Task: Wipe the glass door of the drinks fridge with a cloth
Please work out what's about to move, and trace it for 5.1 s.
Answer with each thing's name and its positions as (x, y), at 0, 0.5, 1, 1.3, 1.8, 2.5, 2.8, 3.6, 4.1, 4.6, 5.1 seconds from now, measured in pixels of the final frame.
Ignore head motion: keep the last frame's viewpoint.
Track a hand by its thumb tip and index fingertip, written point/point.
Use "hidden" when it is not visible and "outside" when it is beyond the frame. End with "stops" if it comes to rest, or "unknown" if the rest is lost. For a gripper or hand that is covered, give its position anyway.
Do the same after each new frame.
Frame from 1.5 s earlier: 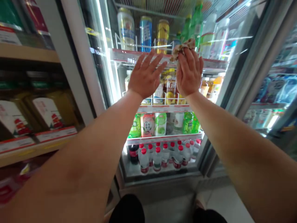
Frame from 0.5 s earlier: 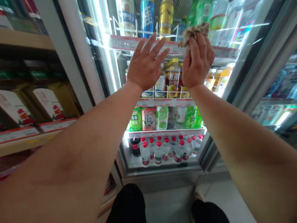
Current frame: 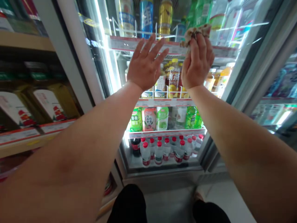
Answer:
beige and brown patterned cloth: (196, 34) (184, 38) (193, 36) (196, 35) (191, 38) (191, 38) (185, 41) (195, 40) (191, 42) (182, 46) (195, 42)
right hand: (190, 54)/(189, 38) (178, 63)/(178, 44) (187, 57)/(187, 41) (189, 57)/(189, 40) (186, 61)/(182, 43) (187, 62)/(183, 44) (183, 64)/(179, 47) (191, 61)/(189, 45) (187, 65)/(184, 47) (182, 68)/(177, 52) (189, 64)/(187, 48)

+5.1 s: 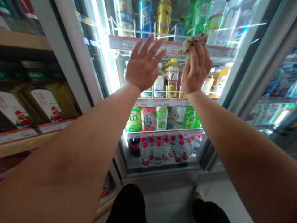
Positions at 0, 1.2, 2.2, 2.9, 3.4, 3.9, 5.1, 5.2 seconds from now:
beige and brown patterned cloth: (194, 42) (189, 47) (181, 52) (174, 57) (181, 54) (190, 51) (178, 56) (175, 58)
right hand: (188, 64)/(186, 48) (184, 68)/(181, 54) (178, 74)/(175, 58) (176, 76)/(172, 61) (180, 74)/(178, 59) (184, 73)/(184, 57) (176, 78)/(172, 65) (176, 78)/(169, 66)

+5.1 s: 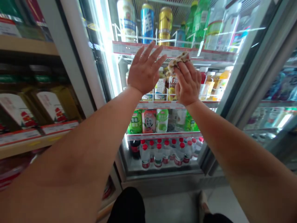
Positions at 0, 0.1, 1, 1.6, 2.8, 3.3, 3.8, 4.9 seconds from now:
beige and brown patterned cloth: (178, 61) (176, 62) (177, 63) (185, 60) (186, 50) (185, 51) (180, 56) (196, 53)
right hand: (177, 82)/(173, 68) (177, 82)/(170, 70) (178, 82)/(172, 70) (182, 82)/(178, 68) (184, 72)/(181, 58) (182, 74)/(178, 59) (180, 76)/(177, 61) (189, 73)/(188, 58)

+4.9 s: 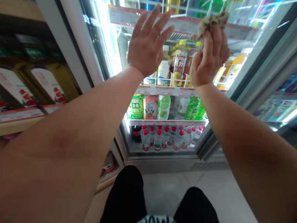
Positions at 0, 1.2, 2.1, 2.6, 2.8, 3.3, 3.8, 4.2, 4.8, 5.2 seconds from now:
beige and brown patterned cloth: (211, 25) (199, 32) (170, 51) (174, 63) (180, 67) (177, 45) (179, 40) (192, 50) outside (168, 4)
left hand: (160, 51)/(173, 28) (160, 48)/(176, 19) (167, 60)/(176, 53) (170, 78)/(183, 62) (176, 82)/(187, 65) (172, 67)/(184, 45) (173, 57)/(186, 38) (187, 66)/(204, 55) (163, 25)/outside (161, 26)/(168, 5)
right hand: (198, 53)/(200, 34) (192, 61)/(192, 42) (205, 77)/(206, 62) (203, 78)/(206, 61) (202, 79)/(207, 60) (207, 70)/(210, 52) (220, 46)/(229, 21) (220, 47)/(228, 23) stops

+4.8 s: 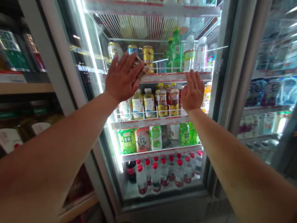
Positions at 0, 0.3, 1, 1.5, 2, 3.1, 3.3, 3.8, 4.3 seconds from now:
beige and brown patterned cloth: (140, 68) (141, 72) (126, 54) (107, 56) (120, 63) (125, 67) (124, 66) (127, 70) (121, 68)
left hand: (141, 81)/(143, 64) (139, 83)/(142, 71) (121, 68)/(119, 47) (111, 71)/(104, 55) (123, 76)/(120, 59) (132, 87)/(132, 71) (128, 82)/(127, 63) (129, 84)/(130, 69) (125, 81)/(123, 64)
right hand: (187, 87)/(187, 73) (187, 88)/(187, 73) (180, 65)/(184, 51) unknown

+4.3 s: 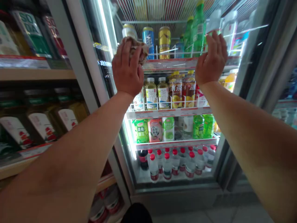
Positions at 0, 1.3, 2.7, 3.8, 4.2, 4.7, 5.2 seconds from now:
beige and brown patterned cloth: (139, 51) (155, 65) (151, 65) (152, 67) (150, 64) (174, 61) (192, 61)
left hand: (143, 66)/(141, 46) (154, 82)/(160, 69) (152, 81)/(157, 66) (153, 82)/(157, 67) (152, 81)/(154, 61) (174, 67)/(172, 58) (196, 53)/(207, 27)
right hand: (205, 58)/(207, 36) (205, 60)/(207, 37) (205, 59)/(206, 37) (205, 60)/(206, 38) (206, 60)/(205, 38) (195, 58)/(201, 38) (186, 68)/(188, 48)

